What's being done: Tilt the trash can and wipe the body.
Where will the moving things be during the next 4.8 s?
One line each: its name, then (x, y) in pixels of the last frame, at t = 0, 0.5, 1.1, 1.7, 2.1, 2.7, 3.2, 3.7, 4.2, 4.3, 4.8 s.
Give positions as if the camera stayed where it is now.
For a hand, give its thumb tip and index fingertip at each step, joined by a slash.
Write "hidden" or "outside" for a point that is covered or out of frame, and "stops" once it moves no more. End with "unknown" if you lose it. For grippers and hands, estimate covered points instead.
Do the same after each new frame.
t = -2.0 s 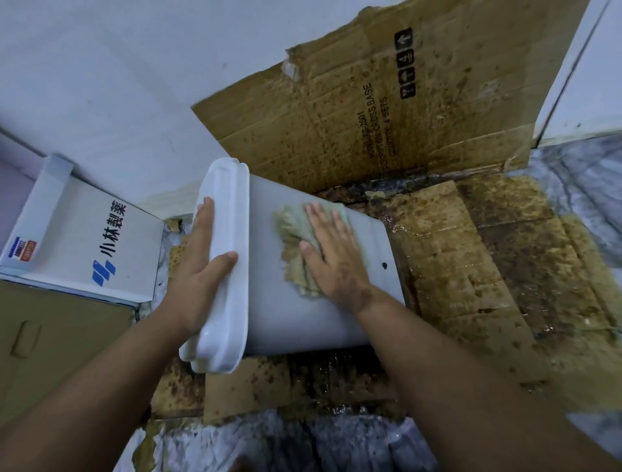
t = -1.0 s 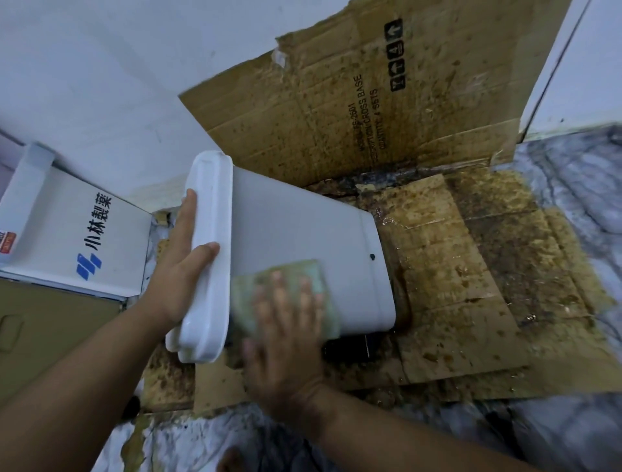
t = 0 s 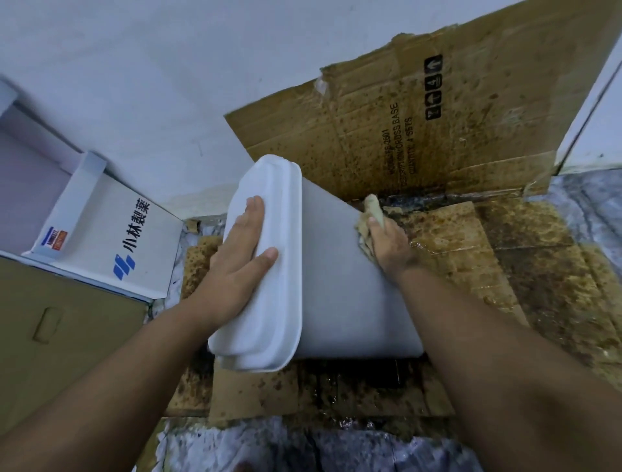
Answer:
white pedal trash can: (311, 271) (312, 264) (302, 266) (301, 269) (311, 268) (305, 271) (314, 277) (311, 279) (314, 278) (316, 278) (325, 273)
stained pale green cloth: (370, 227) (322, 259) (300, 178) (298, 282) (301, 329) (310, 305) (345, 322) (396, 324) (330, 321) (356, 325) (347, 330)
left hand: (274, 247)/(257, 197) (279, 237)/(269, 195) (298, 263)/(276, 196) (278, 253)/(272, 198) (279, 245)/(270, 198) (250, 254)/(236, 214) (245, 260)/(241, 235) (238, 279)/(230, 239) (241, 278)/(235, 236) (241, 272)/(238, 232) (294, 259)/(295, 212)
right hand: (370, 215)/(373, 215) (323, 257)/(320, 230) (290, 166)/(281, 152) (312, 270)/(303, 237) (303, 346)/(302, 293) (285, 302)/(288, 257) (337, 322)/(340, 284) (400, 318)/(405, 296) (305, 359)/(314, 310) (336, 356)/(353, 308) (353, 341)/(362, 292)

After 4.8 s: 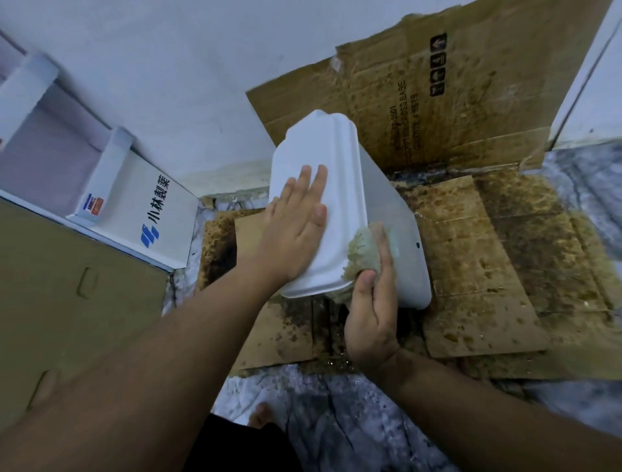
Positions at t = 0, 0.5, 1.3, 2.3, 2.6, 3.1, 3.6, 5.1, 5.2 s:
white pedal trash can: (345, 216) (339, 219) (352, 215) (403, 246) (402, 237) (408, 226) (411, 228) (421, 225) (425, 222)
stained pale green cloth: (364, 255) (331, 215) (413, 282) (446, 206) (402, 194) (375, 193) (377, 210) (486, 221) (492, 221)
left hand: (321, 201)/(319, 167) (297, 205)/(293, 173) (337, 234)/(301, 167) (358, 170)/(319, 170) (328, 157)/(316, 152) (330, 163)/(315, 135) (345, 170)/(322, 133) (374, 161)/(340, 119) (383, 160)/(349, 115)
right hand: (370, 261)/(377, 226) (328, 219)/(330, 190) (413, 259)/(418, 251) (444, 201)/(434, 191) (384, 225)/(381, 181) (380, 180)/(368, 161) (383, 202)/(372, 168) (489, 222)/(487, 196) (486, 226)/(485, 199)

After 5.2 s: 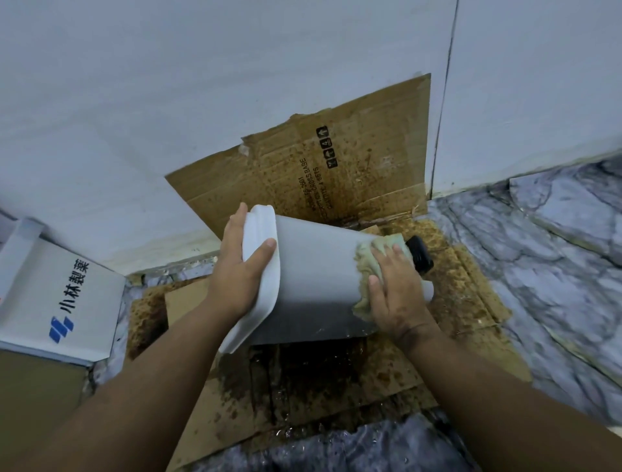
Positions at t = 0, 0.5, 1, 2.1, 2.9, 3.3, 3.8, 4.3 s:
white pedal trash can: (316, 280) (314, 280) (315, 277) (306, 285) (302, 278) (311, 273) (306, 274) (291, 333)
stained pale green cloth: (376, 270) (366, 250) (369, 249) (283, 269) (379, 271) (301, 273) (382, 273) (364, 289)
left hand: (269, 236)/(242, 200) (280, 240)/(254, 201) (273, 250)/(253, 207) (242, 240)/(219, 214) (241, 236)/(224, 208) (253, 225)/(237, 199) (267, 265)/(235, 210) (256, 238)/(225, 228)
right hand: (370, 275)/(370, 251) (367, 237)/(370, 224) (372, 232)/(369, 225) (271, 281)/(273, 243) (372, 273)/(392, 257) (292, 284)/(299, 253) (377, 268)/(401, 249) (363, 264)/(372, 254)

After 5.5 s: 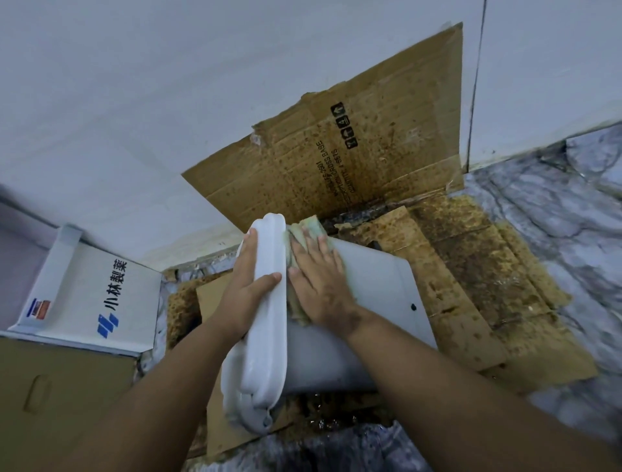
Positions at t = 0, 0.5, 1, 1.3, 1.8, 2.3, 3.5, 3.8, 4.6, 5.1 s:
stained pale green cloth: (305, 258) (314, 271) (359, 310) (356, 338) (319, 338) (384, 347) (306, 321) (402, 302) (386, 265) (392, 263)
left hand: (279, 273)/(256, 228) (274, 276)/(253, 229) (273, 275)/(252, 227) (274, 277)/(253, 227) (278, 271)/(256, 224) (276, 270)/(253, 223) (262, 283)/(242, 237) (280, 275)/(256, 227) (291, 269)/(269, 217) (287, 263)/(271, 223)
right hand: (291, 266)/(291, 232) (304, 278)/(306, 241) (348, 324)/(351, 282) (354, 366)/(349, 324) (292, 373)/(294, 325) (370, 377)/(377, 332) (304, 356)/(293, 310) (401, 310)/(404, 283) (374, 267)/(389, 249) (388, 258)/(393, 250)

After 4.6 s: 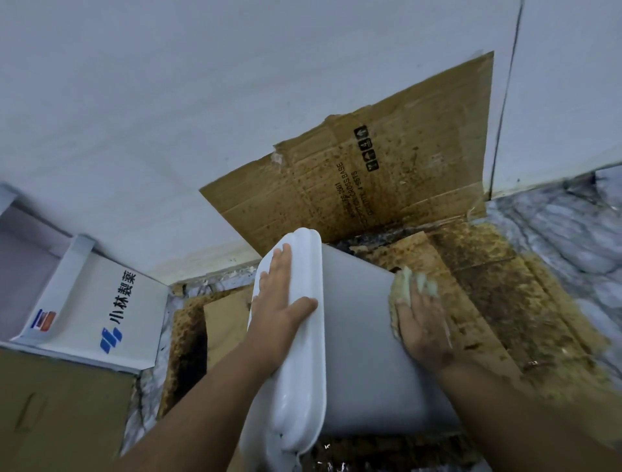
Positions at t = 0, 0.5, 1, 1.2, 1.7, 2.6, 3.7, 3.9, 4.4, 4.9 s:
white pedal trash can: (340, 346) (351, 352) (349, 343) (353, 343) (350, 346) (350, 342) (340, 344) (335, 344) (339, 353) (342, 355)
stained pale green cloth: (408, 295) (415, 293) (400, 339) (406, 405) (349, 443) (346, 410) (317, 232) (323, 257) (406, 385) (440, 380)
left hand: (313, 299)/(291, 241) (309, 291)/(293, 247) (344, 265)/(328, 231) (342, 264)/(331, 230) (341, 274)/(333, 237) (336, 271)/(325, 236) (314, 273)/(306, 240) (310, 279)/(301, 245) (274, 301)/(274, 276) (267, 349)/(263, 308)
right hand: (396, 297)/(412, 278) (412, 288)/(416, 279) (406, 351)/(404, 323) (431, 397)/(423, 349) (336, 462)/(354, 392) (343, 427)/(346, 346) (314, 222)/(309, 227) (324, 264)/(321, 234) (410, 397)/(409, 358) (438, 374)/(446, 355)

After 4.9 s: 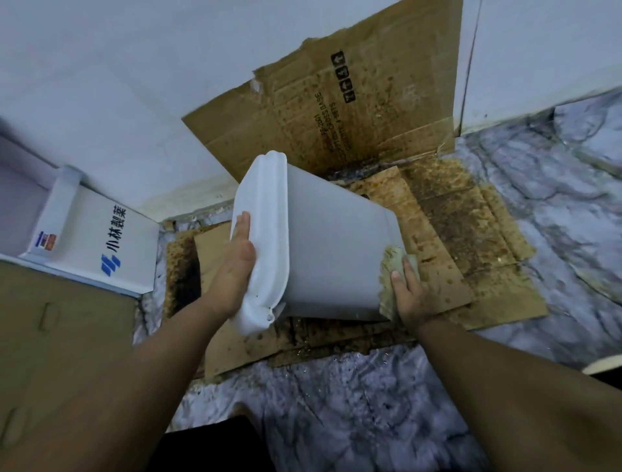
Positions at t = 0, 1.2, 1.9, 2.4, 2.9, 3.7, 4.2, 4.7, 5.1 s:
white pedal trash can: (311, 245) (330, 224) (337, 205) (346, 204) (352, 200) (351, 197) (348, 196) (353, 214) (344, 217)
stained pale green cloth: (394, 277) (358, 231) (400, 221) (335, 189) (387, 235) (367, 203) (402, 202) (324, 171) (429, 226)
left hand: (249, 234)/(246, 211) (294, 144)/(265, 132) (299, 126)/(279, 124) (312, 105)/(295, 122) (319, 111)/(304, 114) (322, 100)/(307, 110) (312, 107)/(299, 112) (299, 143)/(290, 132) (288, 152)/(279, 141)
right hand: (391, 271)/(402, 260) (355, 251)/(363, 210) (394, 231)/(409, 204) (328, 219)/(339, 178) (350, 248)/(385, 225) (341, 229)/(362, 195) (398, 212)/(406, 192) (329, 174)/(324, 152) (427, 229)/(437, 218)

